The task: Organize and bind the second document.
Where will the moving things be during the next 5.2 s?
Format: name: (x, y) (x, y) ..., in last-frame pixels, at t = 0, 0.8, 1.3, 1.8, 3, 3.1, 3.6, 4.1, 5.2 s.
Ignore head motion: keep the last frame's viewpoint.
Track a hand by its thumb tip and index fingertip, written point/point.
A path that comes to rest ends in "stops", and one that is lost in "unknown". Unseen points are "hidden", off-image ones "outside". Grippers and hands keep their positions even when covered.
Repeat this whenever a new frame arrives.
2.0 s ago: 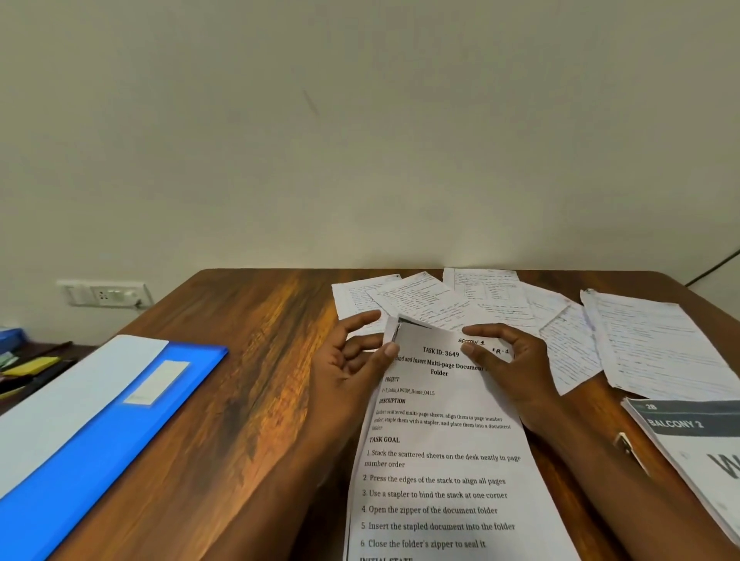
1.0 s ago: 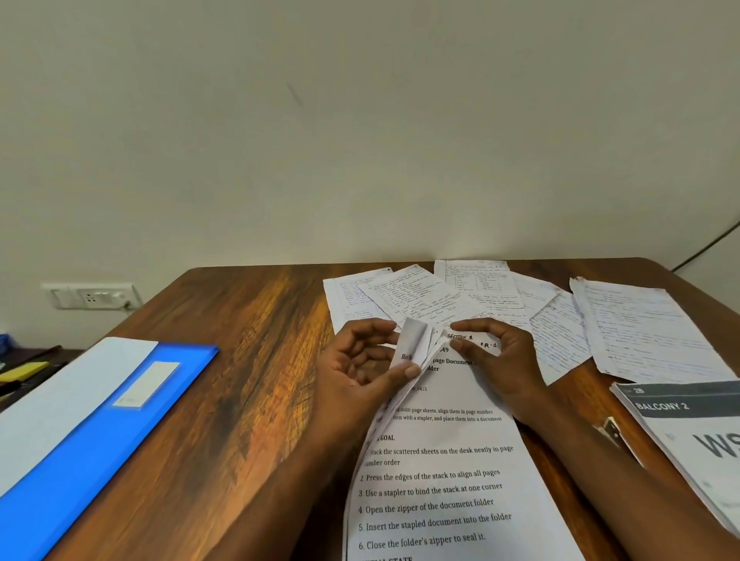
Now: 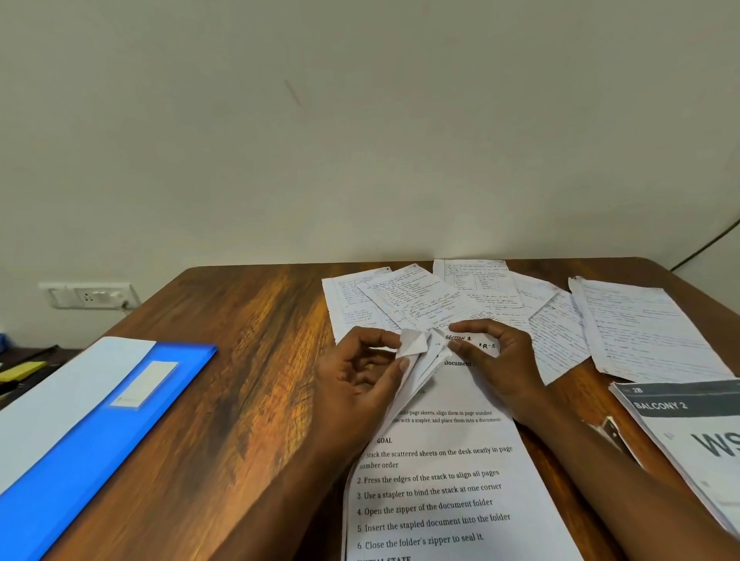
left hand: (403, 359)/(396, 342) (408, 360)/(405, 346) (399, 352)/(390, 339) (406, 358)/(396, 335) (397, 351)/(397, 338) (394, 348)/(396, 336) (394, 353)/(403, 339) (421, 369)/(406, 346) (425, 374)/(404, 349)

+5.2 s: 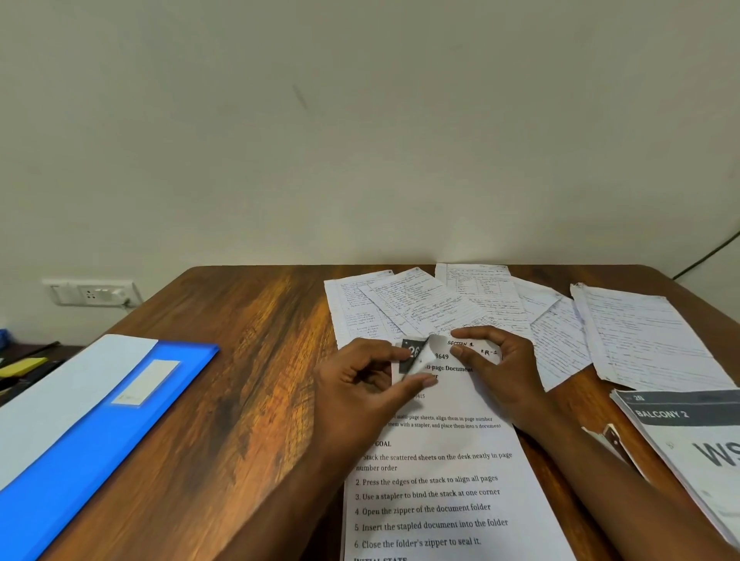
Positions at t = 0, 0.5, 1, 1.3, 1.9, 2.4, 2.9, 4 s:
stack of printed white sheets: (437, 450) (437, 448) (441, 411) (412, 363) (354, 342) (354, 355) stops
left hand: (427, 378)/(406, 353) (376, 344)/(374, 325) (401, 392)/(400, 381) (368, 363)/(370, 357) (321, 345)/(322, 341) (324, 350)/(323, 348) stops
right hand: (452, 349)/(456, 335) (453, 348)/(457, 334) (490, 316)/(499, 299) (463, 333)/(469, 309) (458, 360)/(447, 348) (445, 375)/(440, 360) (430, 393)/(430, 376) (430, 404)/(425, 384)

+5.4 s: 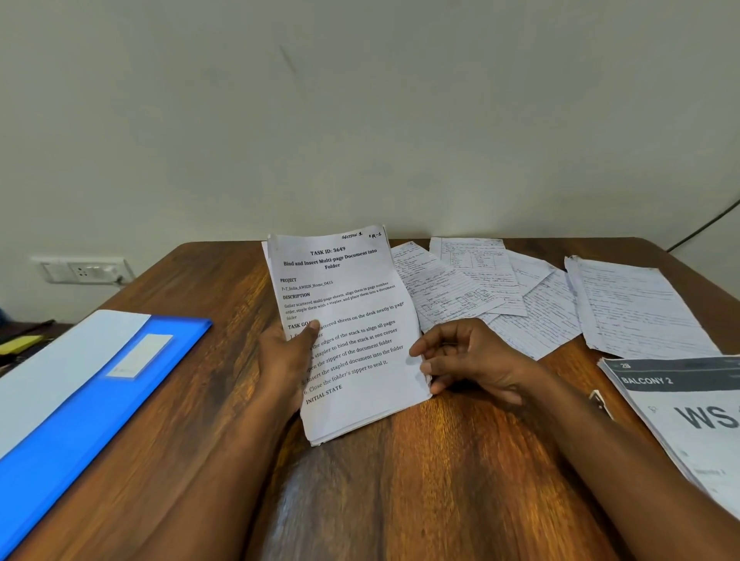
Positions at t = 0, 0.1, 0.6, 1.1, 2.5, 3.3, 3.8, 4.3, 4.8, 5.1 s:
stack of printed white sheets: (346, 327) (346, 327) (347, 325) (390, 332) (444, 308) (439, 308) stops
left hand: (317, 324)/(317, 319) (317, 323)/(317, 319) (319, 324)/(318, 320) (354, 331)/(357, 323) (383, 350)/(384, 317) (387, 344)/(383, 322) (381, 339)/(365, 325) (374, 350)/(363, 320) (364, 357)/(370, 337) (362, 344)/(375, 340)
right hand: (422, 373)/(414, 355) (422, 373)/(414, 354) (429, 355)/(423, 348) (432, 340)/(427, 320) (476, 323)/(474, 302) (472, 324)/(470, 301) stops

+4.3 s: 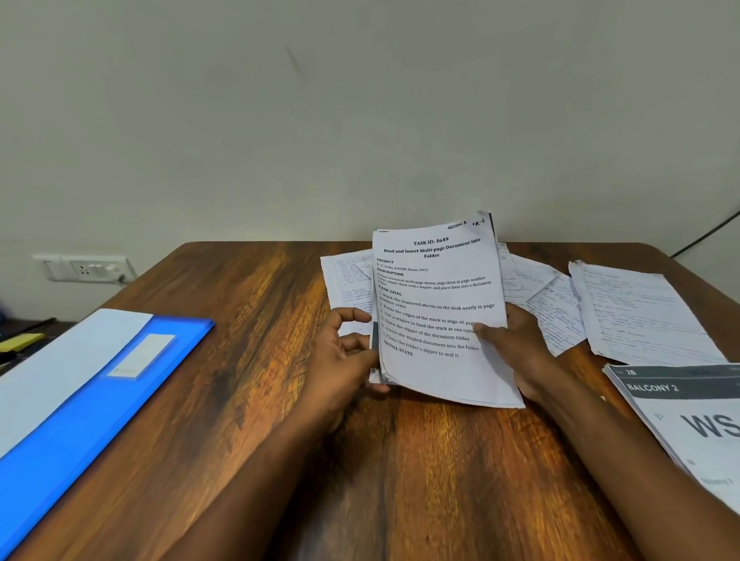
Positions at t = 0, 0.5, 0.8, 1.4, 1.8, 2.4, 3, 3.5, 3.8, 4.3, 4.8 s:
stack of printed white sheets: (442, 312) (441, 312) (441, 312) (442, 311) (443, 312) (444, 311) (454, 304) (450, 304) (450, 304) (455, 300) (455, 300)
left hand: (378, 353)/(368, 323) (368, 361)/(374, 340) (366, 347)/(379, 343) (370, 359)/(391, 337) (384, 357)/(391, 344) (383, 369)/(399, 332) (398, 366)/(391, 351) (401, 351)/(385, 328) (395, 349)/(388, 328) (394, 339)/(382, 310) (381, 334)/(388, 315)

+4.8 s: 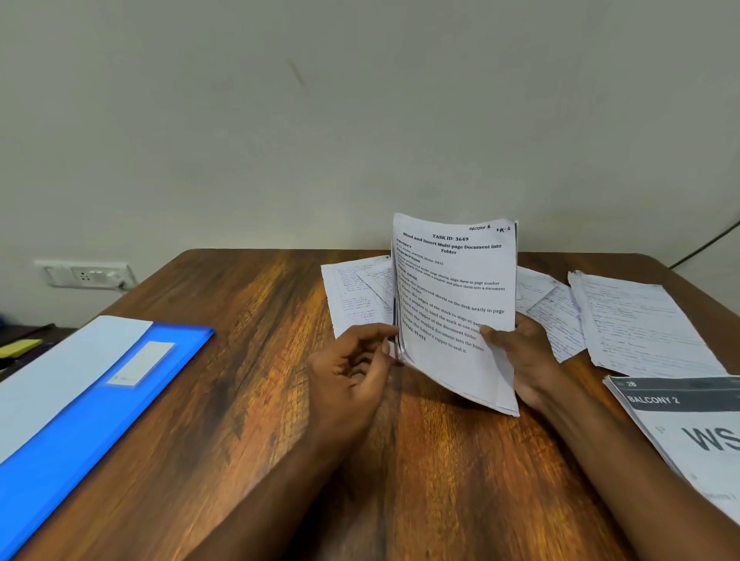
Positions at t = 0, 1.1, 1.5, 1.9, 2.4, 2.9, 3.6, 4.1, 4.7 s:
left hand: (381, 344)/(389, 325) (391, 345)/(395, 317) (382, 349)/(407, 335) (421, 362)/(410, 340) (417, 358)/(411, 340) (414, 354)/(410, 340) (406, 350)/(401, 350) (393, 352)/(401, 336) (382, 362)/(397, 346)

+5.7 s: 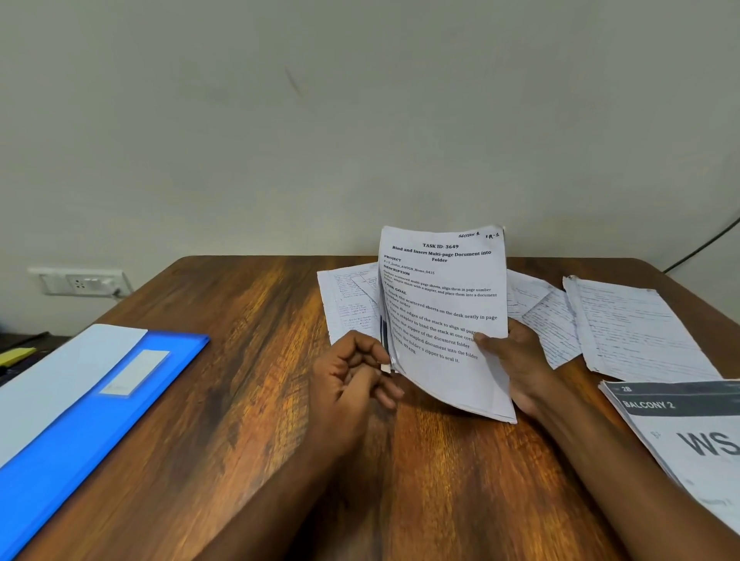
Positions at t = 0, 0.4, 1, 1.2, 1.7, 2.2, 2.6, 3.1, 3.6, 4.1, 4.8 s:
stack of printed white sheets: (445, 319) (447, 319) (448, 319) (448, 318) (449, 318) (450, 307) (453, 301) (449, 274) (457, 270) (447, 263) (401, 297)
left hand: (369, 369)/(385, 361) (381, 355)/(384, 347) (402, 359)/(390, 356) (394, 354)/(390, 355) (386, 352)/(390, 349) (376, 340)/(367, 333) (371, 358)/(378, 360) (360, 348)/(368, 345) (366, 351)/(369, 355) (382, 355)/(372, 336) (370, 353)/(371, 334)
right hand: (472, 339)/(471, 319) (473, 340)/(472, 319) (475, 340)/(473, 320) (475, 338)/(473, 319) (476, 339)/(475, 320) (480, 332)/(483, 313) (485, 328)/(491, 307) (476, 314)/(482, 291) (483, 313)/(491, 288) (479, 305)/(488, 282) (434, 330)/(447, 305)

